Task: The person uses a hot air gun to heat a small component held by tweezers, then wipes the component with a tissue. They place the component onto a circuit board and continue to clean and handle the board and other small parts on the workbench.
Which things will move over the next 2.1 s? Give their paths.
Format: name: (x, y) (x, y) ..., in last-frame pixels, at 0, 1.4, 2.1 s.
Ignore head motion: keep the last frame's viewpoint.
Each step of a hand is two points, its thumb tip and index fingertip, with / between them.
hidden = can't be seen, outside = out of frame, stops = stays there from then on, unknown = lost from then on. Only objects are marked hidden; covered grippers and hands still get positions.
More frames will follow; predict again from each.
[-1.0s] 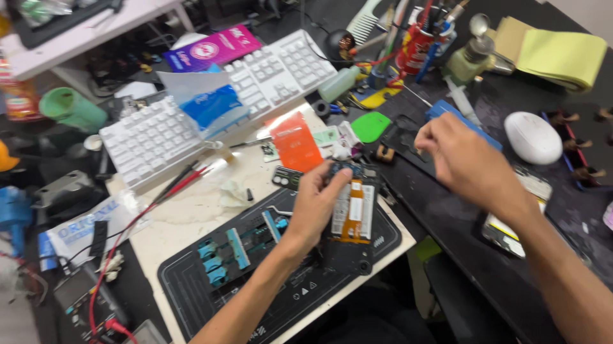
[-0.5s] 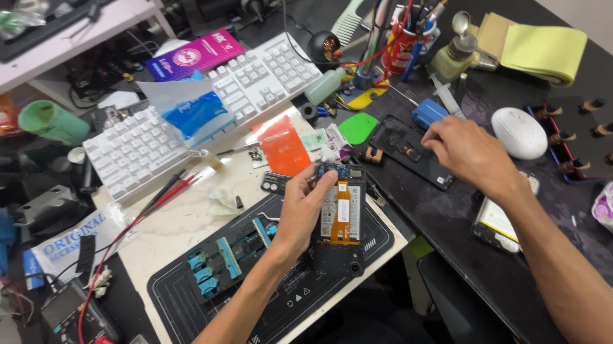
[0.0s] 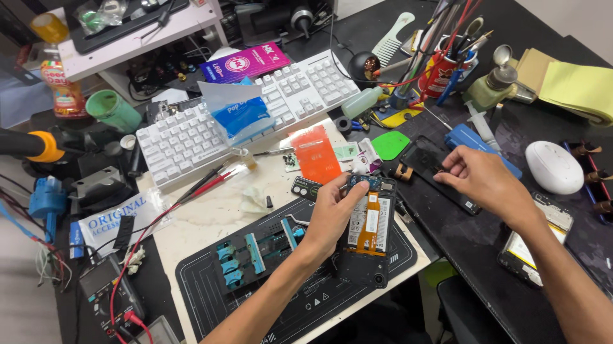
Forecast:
opened smartphone with exposed battery: (369, 229) (381, 234) (380, 232)
small black plastic phone cover piece: (434, 163) (387, 188) (389, 190)
left hand: (366, 184)/(373, 183) (389, 204)/(387, 192) (381, 193)/(386, 192)
right hand: (437, 178)/(449, 167) (412, 192)/(405, 181) (409, 195)/(410, 184)

